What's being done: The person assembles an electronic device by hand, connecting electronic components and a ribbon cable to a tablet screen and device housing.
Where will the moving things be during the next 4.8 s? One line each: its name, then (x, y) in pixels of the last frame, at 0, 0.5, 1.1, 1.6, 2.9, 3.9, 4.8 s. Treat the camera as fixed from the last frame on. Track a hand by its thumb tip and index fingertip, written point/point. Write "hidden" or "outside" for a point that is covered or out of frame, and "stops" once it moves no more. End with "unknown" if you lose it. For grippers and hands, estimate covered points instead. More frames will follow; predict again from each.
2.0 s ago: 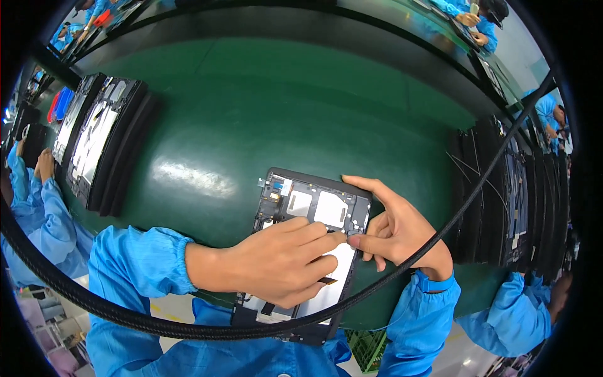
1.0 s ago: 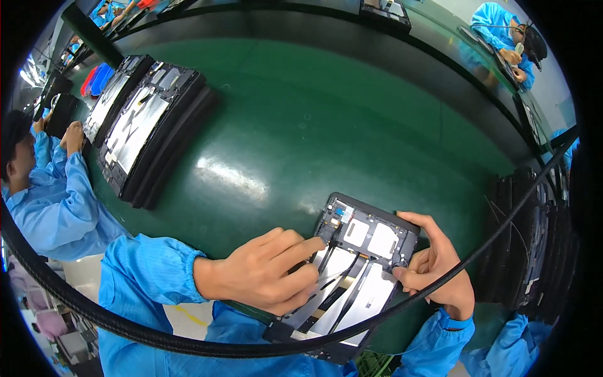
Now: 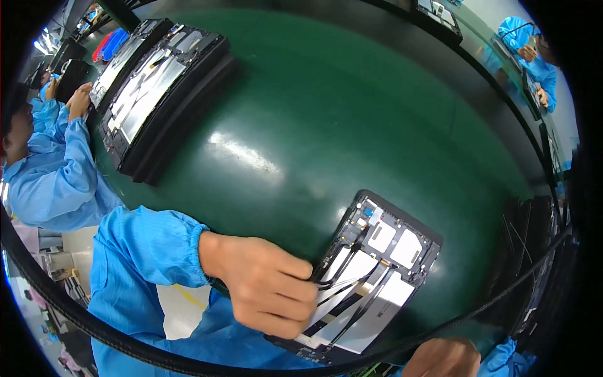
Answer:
open black tablet assembly with silver interior: (362, 277) (358, 301) (362, 314) (366, 316) (374, 308) (373, 307) (365, 300)
left hand: (298, 313)/(297, 308) (273, 309)/(275, 301) (284, 311)/(283, 304) (294, 305)/(293, 294) (297, 293)/(302, 283) (311, 254)/(323, 242) (311, 253)/(322, 245)
right hand: outside (326, 298)/(329, 292) (335, 284)/(333, 276) (339, 278)/(335, 270) (364, 259)/(352, 248) (365, 236)/(365, 226) (360, 234)/(364, 214)

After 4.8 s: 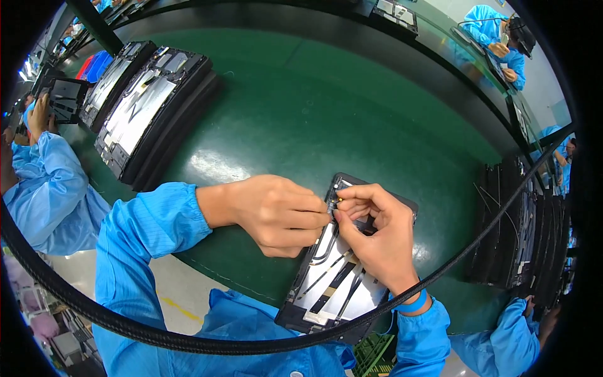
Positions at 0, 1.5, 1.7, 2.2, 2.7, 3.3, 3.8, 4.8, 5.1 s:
open black tablet assembly with silver interior: (349, 258) (374, 70) (371, 59) (323, 41) stops
open black tablet assembly with silver interior: (524, 224) (522, 222) (522, 215) (442, 239) (336, 280) (338, 266) (336, 265) (338, 262) (344, 263)
left hand: (299, 238)/(307, 228) (349, 110)/(354, 108) (340, 108)/(344, 103) (333, 160)/(353, 120) (317, 214)/(360, 171) (311, 231)/(369, 171) (307, 234)/(374, 182) (295, 244)/(329, 241) (295, 257)/(315, 242)
right hand: (339, 214)/(340, 196) (492, 264)/(516, 246) (508, 264)/(537, 233) (410, 289)/(409, 265) (313, 302)/(319, 286) (353, 214)/(361, 207) (355, 235)/(366, 234) (356, 249)/(367, 249) (354, 249)/(366, 247)

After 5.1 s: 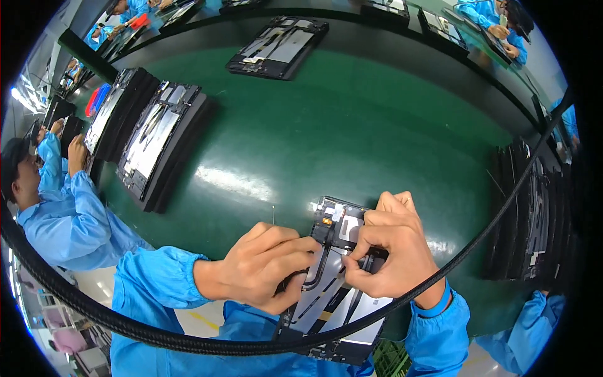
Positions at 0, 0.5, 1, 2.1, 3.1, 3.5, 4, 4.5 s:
left hand: (293, 274)/(308, 259) (302, 263)/(307, 262) (320, 308)/(358, 298) (351, 293)/(371, 279) (355, 294)/(364, 281) (352, 290)/(366, 278) (350, 286)/(362, 278) (347, 286)/(364, 277)
right hand: (355, 262)/(367, 259) (380, 262)/(395, 263) (403, 260)/(426, 256) (404, 264)/(418, 266) (387, 239)/(393, 231) (381, 237)/(388, 228) (380, 237)/(386, 229) (383, 236)/(385, 220)

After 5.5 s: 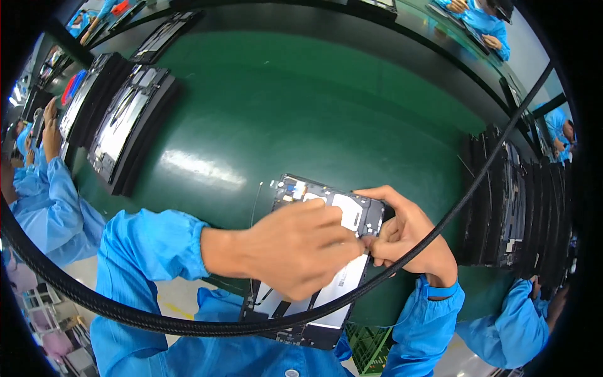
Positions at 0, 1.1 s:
open black tablet assembly with silver interior: (314, 261) (296, 265)
left hand: (327, 265)/(346, 249) (279, 266)/(285, 274)
right hand: (363, 247)/(357, 200) (288, 280)/(284, 264)

